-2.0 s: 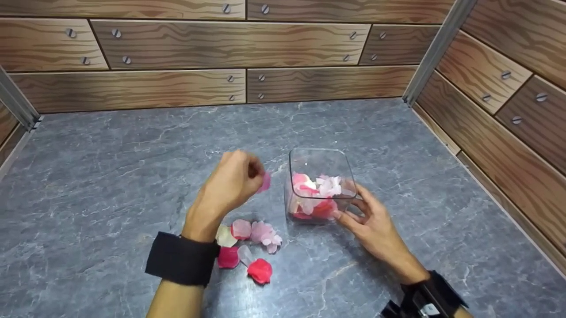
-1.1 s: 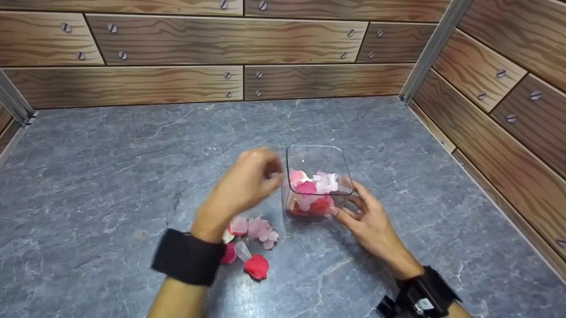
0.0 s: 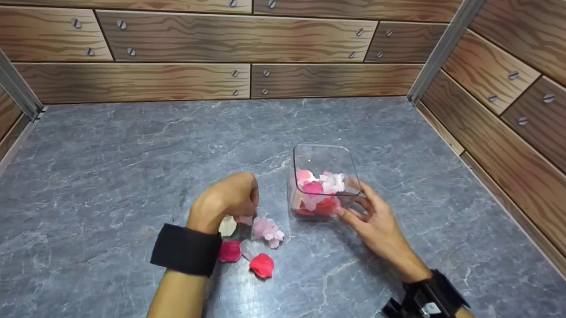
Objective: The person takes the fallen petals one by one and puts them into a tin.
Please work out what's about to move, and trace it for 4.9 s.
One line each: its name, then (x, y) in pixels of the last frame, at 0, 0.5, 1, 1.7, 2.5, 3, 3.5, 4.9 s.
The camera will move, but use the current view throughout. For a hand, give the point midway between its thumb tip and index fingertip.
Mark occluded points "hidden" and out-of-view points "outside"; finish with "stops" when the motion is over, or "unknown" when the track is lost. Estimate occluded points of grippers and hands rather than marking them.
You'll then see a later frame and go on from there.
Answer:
light pink round petal: (245, 219) (285, 161) (309, 176) (305, 183) (305, 183) (305, 183) (305, 183) hidden
coral red petal: (239, 230) (239, 230) (239, 230) (239, 230) (200, 251) (214, 245) (285, 181) (339, 187)
left hand: (257, 214) (299, 166) (324, 177) (246, 173) (209, 255) (221, 251) (296, 193) (215, 216)

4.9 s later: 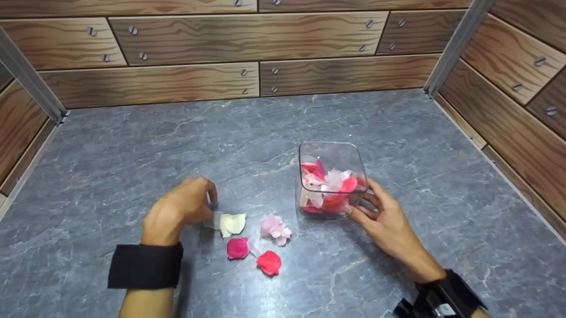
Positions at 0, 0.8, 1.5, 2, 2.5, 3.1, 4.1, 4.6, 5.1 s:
translucent white petal: (213, 221) (261, 200) (313, 177) hidden hidden hidden hidden hidden hidden
cream petal: (233, 224) (233, 224) (233, 224) (233, 224) (238, 224) (260, 202) (317, 179) (309, 176) (309, 176)
left hand: (223, 215) (244, 189) (323, 179) (263, 191) (242, 221) (268, 200) (320, 179) (284, 218) (278, 229)

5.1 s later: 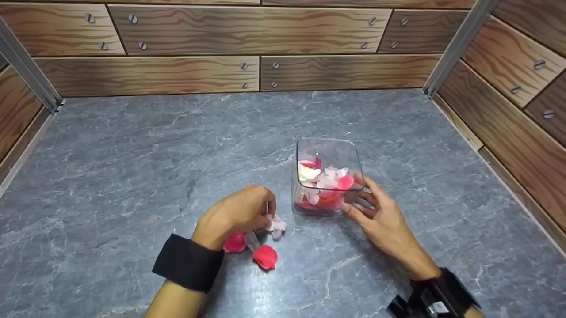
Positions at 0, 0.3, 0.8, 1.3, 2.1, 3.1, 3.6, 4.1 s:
sheer pale pink petal: (269, 220) (263, 214) (279, 179) (311, 172) hidden hidden hidden hidden
translucent white petal: (252, 240) (252, 240) (252, 240) (252, 240) (252, 240) (258, 241) (251, 221) (283, 168)
left hand: (275, 224) (272, 216) (294, 183) (324, 176) (277, 203) (262, 242) (252, 220) (290, 178)

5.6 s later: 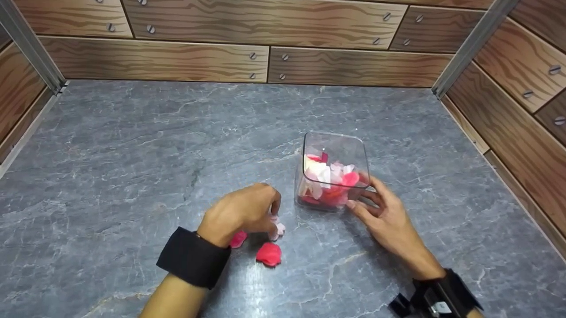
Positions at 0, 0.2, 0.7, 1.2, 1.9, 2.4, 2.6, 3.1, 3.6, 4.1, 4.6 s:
pale pink lobed blossom: (277, 229) (277, 227) (280, 207) (308, 156) (334, 172) hidden hidden hidden hidden hidden hidden
deep magenta petal: (238, 239) (238, 239) (238, 239) (238, 239) (238, 239) (238, 239) (238, 239) (235, 235) (274, 193) (317, 161) (330, 173)
left hand: (280, 228) (278, 228) (280, 209) (313, 165) (333, 170) (261, 209) (250, 231) (249, 243) (285, 204) (327, 172) (338, 175)

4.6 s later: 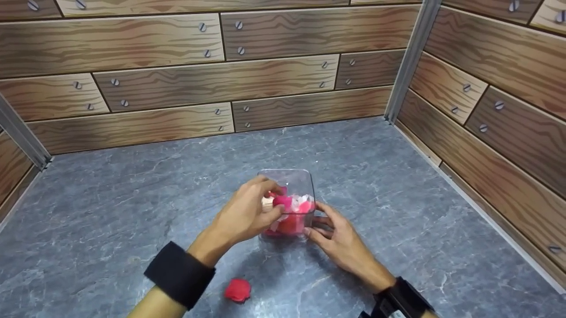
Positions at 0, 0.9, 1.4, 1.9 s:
bright red petal: (238, 290) (239, 296) (237, 287) (273, 196)
left hand: (290, 206) (256, 300) (254, 288) (281, 208)

